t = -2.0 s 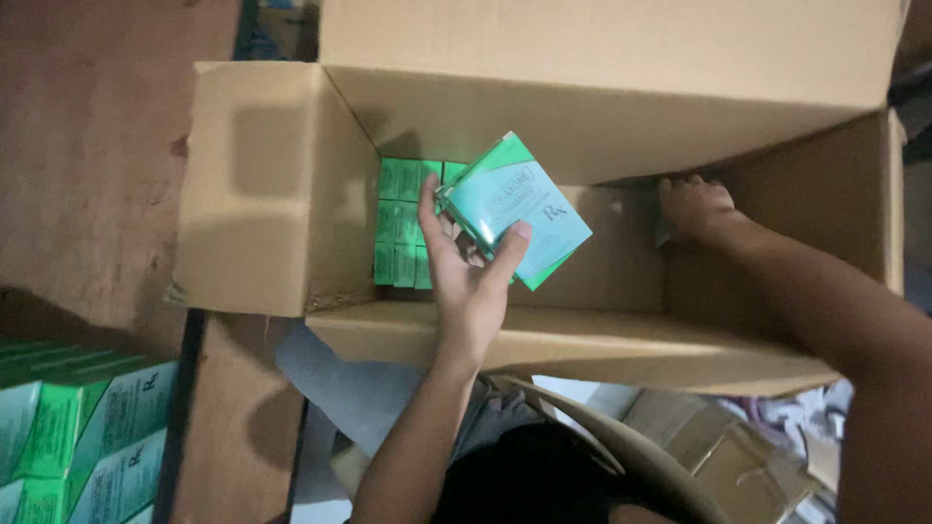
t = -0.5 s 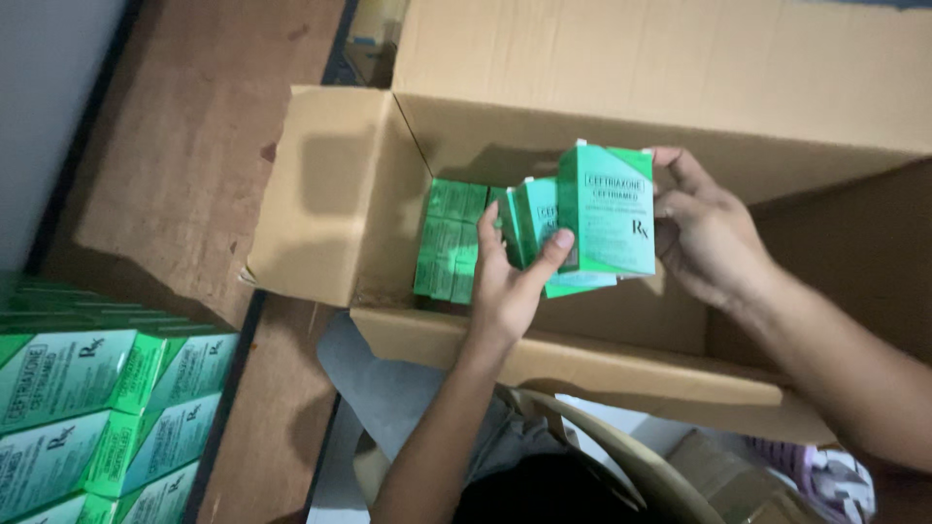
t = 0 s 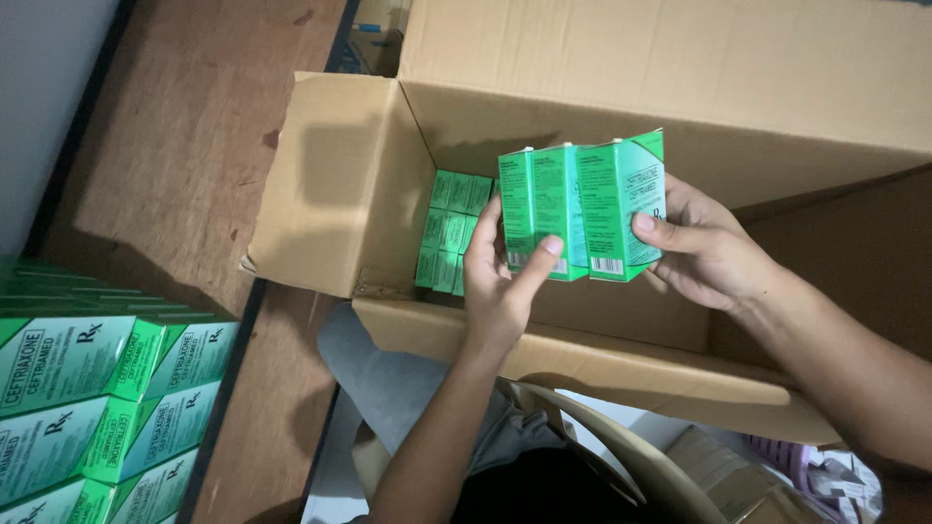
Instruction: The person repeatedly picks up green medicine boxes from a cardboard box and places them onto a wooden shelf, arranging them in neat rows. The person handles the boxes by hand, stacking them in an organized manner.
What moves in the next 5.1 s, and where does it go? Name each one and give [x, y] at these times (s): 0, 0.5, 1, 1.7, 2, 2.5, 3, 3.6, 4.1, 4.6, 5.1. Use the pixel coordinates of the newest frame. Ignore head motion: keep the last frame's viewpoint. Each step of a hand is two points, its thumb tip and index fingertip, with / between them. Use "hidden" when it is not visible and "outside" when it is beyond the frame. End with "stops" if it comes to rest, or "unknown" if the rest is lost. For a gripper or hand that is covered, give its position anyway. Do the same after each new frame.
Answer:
green Ceftriaxone medicine box: [622, 204] [616, 213] [621, 214] [609, 211] [497, 242] outside outside outside outside stops
green Ceftriaxone medicine box: [558, 211] [570, 208] [574, 204] [563, 194] [472, 195] outside outside outside outside outside outside
green Ceftriaxone medicine box: [517, 211] [527, 204] [530, 200] [518, 194] [415, 201] outside outside outside outside outside outside
left hand: [557, 241]/[527, 186] [575, 247]/[517, 181] [574, 246]/[521, 180] [564, 240]/[508, 183] [470, 342]/[351, 270] outside outside outside outside outside outside
right hand: [640, 214]/[603, 173] [645, 223]/[592, 179] [646, 230]/[596, 172] [636, 221]/[597, 170] [571, 217]/[539, 163] [272, 514]/[180, 494] outside outside outside outside outside

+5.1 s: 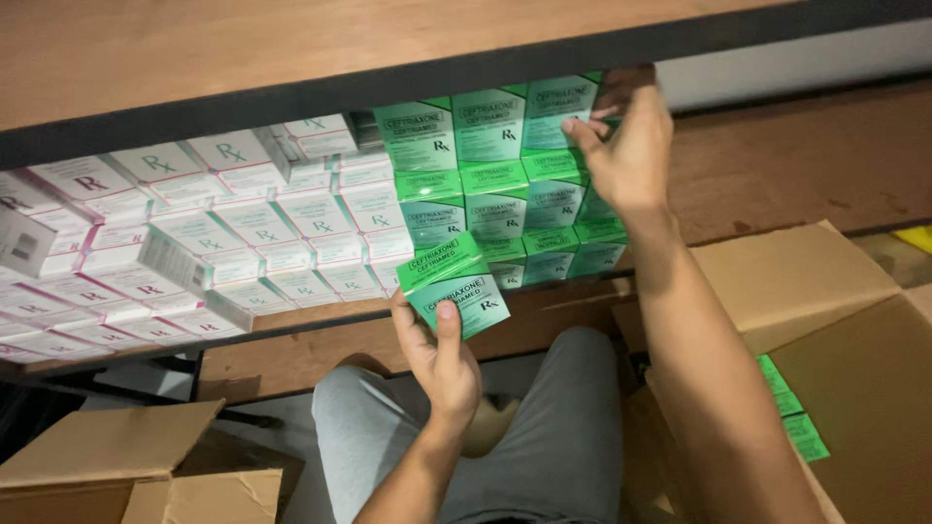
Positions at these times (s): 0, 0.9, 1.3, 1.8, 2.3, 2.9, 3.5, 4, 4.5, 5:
green Ceftriaxone medicine box: [562, 112] [546, 122] stops
green Ceftriaxone medicine box: [453, 285] [641, 100] [619, 114] stops
left hand: [447, 306]/[422, 274] [472, 171]/[402, 133] [458, 167]/[369, 133] [450, 197]/[398, 178] [489, 236]/[466, 193] [497, 225]/[472, 193] [492, 238]/[461, 204] [494, 291]/[487, 272] [478, 281]/[476, 264] [490, 293]/[476, 268]
right hand: [570, 119]/[608, 83] [654, 109]/[671, 96] [618, 130]/[641, 80] [683, 110]/[709, 95] [572, 209]/[611, 157] [553, 212]/[571, 179] [565, 223]/[597, 185] [582, 236]/[593, 235] [556, 249]/[569, 243] [557, 254]/[567, 247]

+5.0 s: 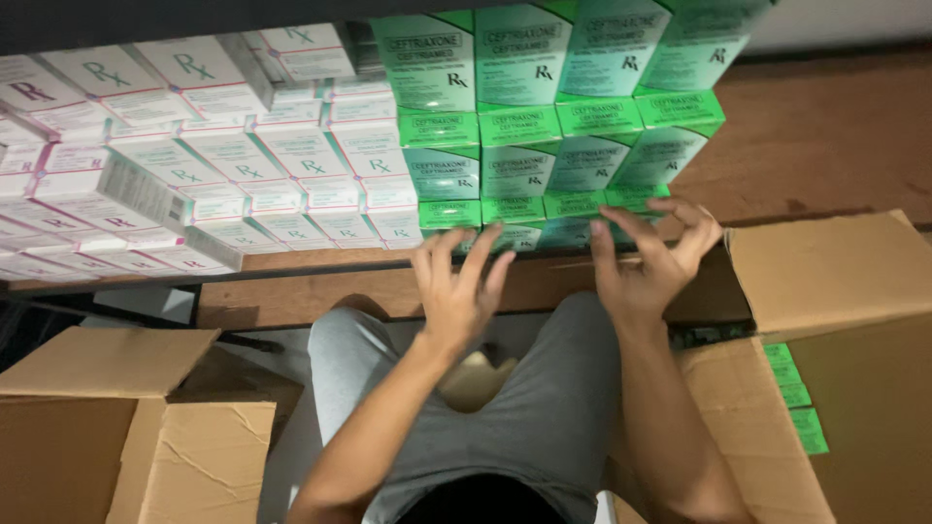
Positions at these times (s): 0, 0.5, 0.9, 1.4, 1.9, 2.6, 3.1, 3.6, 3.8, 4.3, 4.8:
bunch of three green medicine boxes: hidden hidden [790, 432] [790, 432] [769, 413] outside outside [914, 226] [897, 226] [869, 224] [867, 218]
left hand: [508, 255]/[496, 227] [625, 271]/[604, 238] [773, 338]/[778, 312] [847, 361]/[858, 339] [834, 346]/[849, 326] [873, 434]/[889, 271] [844, 332]/[793, 217] [804, 272]/[758, 208] [805, 278]/[758, 206] [779, 265]/[738, 204] [822, 288]/[802, 231]
right hand: [592, 221]/[607, 214] [649, 276]/[642, 247] [853, 435]/[836, 406] [769, 460]/[773, 413] [765, 450]/[772, 406] outside [865, 343]/outside [833, 328]/outside [790, 333]/[907, 213] [825, 294]/[915, 248] [835, 314]/[857, 257]

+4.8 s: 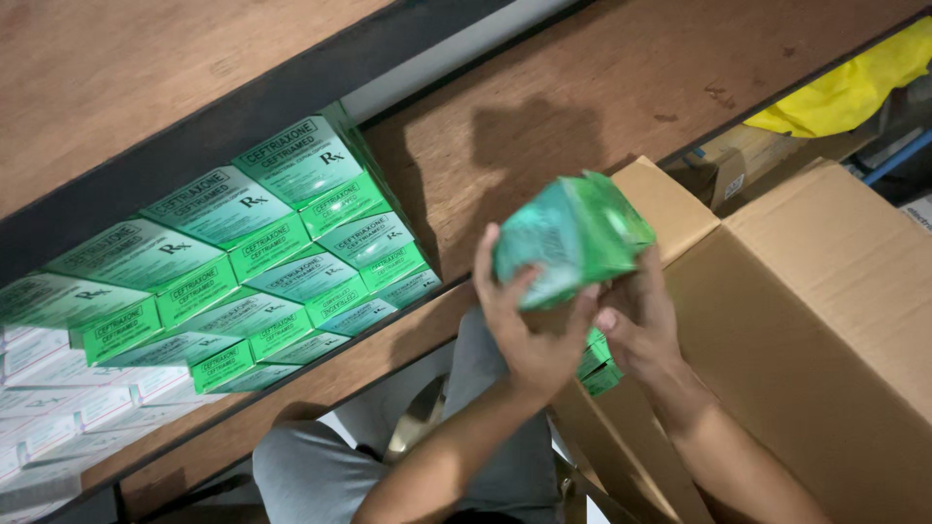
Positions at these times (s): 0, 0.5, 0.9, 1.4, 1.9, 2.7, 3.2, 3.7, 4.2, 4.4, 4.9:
bunch of three green medicine boxes: [571, 240] [601, 300] [555, 235] [482, 135] [446, 144] [406, 153] [360, 112] stops
left hand: [590, 292]/[533, 269] [577, 372]/[542, 237] [569, 301]/[488, 201] [541, 245]/[423, 187] [549, 312]/[462, 252] [541, 310]/[470, 249] [583, 260]/[584, 235] [620, 289]/[622, 262] stops
right hand: [605, 317]/[618, 228] [607, 372]/[627, 218] [571, 308]/[569, 200] [493, 181]/[469, 94] [447, 137]/[438, 100] [471, 135]/[478, 119] [670, 319]/[680, 321] [634, 369]/[610, 327] [634, 382]/[618, 348] [619, 404]/[605, 370] [585, 405]/[565, 356]

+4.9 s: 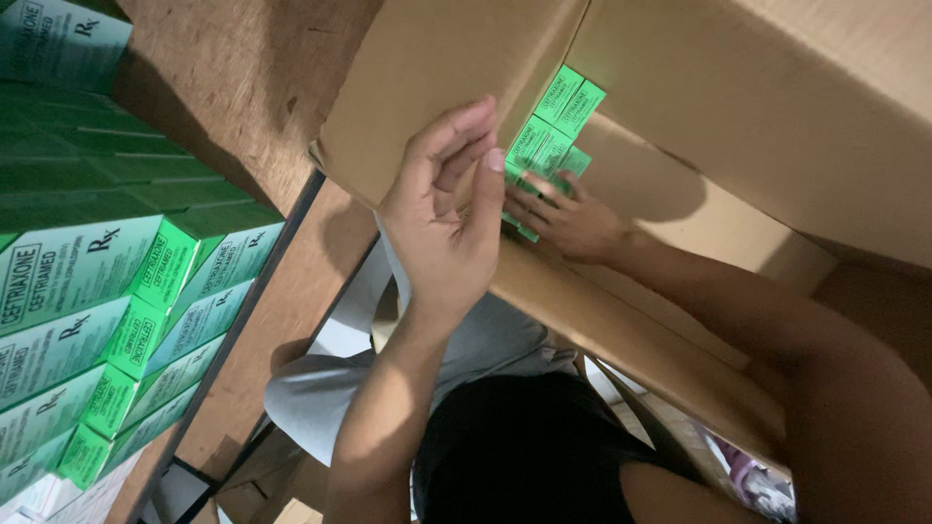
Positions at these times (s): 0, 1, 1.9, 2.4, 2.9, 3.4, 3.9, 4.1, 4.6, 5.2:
bunch of three green medicine boxes: [542, 196] [541, 212] [508, 310] [456, 232] [481, 211] [486, 204] [409, 144] [429, 144] [505, 103] [433, 192]
left hand: [494, 157]/[478, 120] [491, 152]/[471, 108] [524, 334]/[385, 115] [518, 298]/[332, 156] [536, 283]/[355, 154] [467, 226]/[348, 136] [454, 204]/[295, 193] [466, 212]/[321, 179] [355, 190]/[282, 151] [354, 273]/[320, 137]
right hand: [553, 243]/[509, 205] [563, 229]/[517, 199] [562, 342]/[549, 202] [574, 238]/[608, 126] [595, 228]/[613, 126] [587, 226]/[616, 143] [512, 276]/[531, 119] [496, 227]/[535, 59] [659, 169]/outside [479, 338]/outside

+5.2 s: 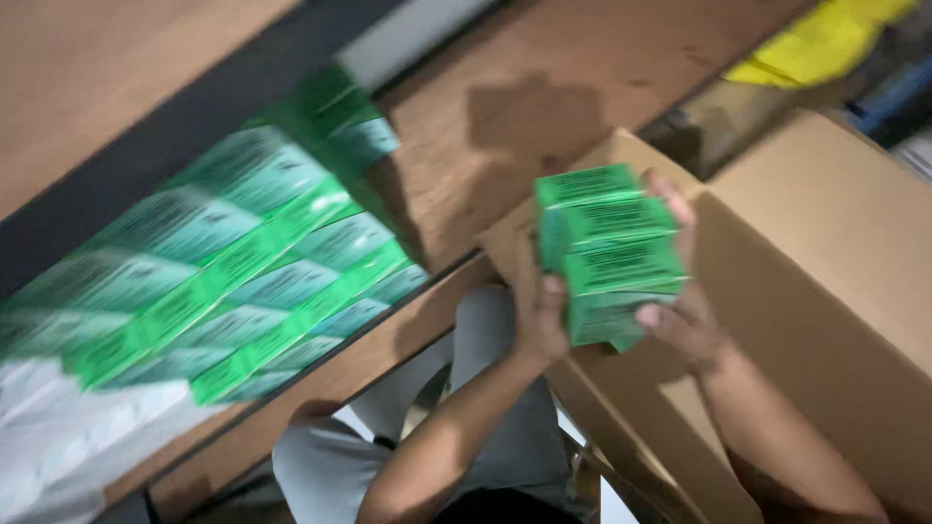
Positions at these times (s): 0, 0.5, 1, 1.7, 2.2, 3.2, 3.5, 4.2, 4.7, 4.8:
bunch of three green medicine boxes: [609, 255] [403, 152] [374, 164] [369, 154] stops
bunch of three green medicine boxes: hidden [609, 304] [609, 304] [609, 304] [609, 304] [631, 328] [680, 311] [619, 236] [628, 244] [630, 231]
left hand: [551, 277]/[535, 220] [471, 290]/[429, 244] [532, 282]/[482, 247] [546, 264]/[532, 229] [608, 255]/[607, 230] [630, 258]/[613, 220] [658, 368]/[650, 234] [609, 302]/[563, 206] [603, 284]/[543, 207] [588, 262]/[538, 204]
right hand: [635, 309]/[659, 177] [425, 195]/[388, 81] [402, 191]/[374, 118] [608, 267]/[613, 239] [619, 337]/[605, 296] [655, 373]/[642, 283] [710, 371]/[696, 243] [656, 280]/[676, 220] [676, 298]/[675, 231] [687, 280]/[683, 226]

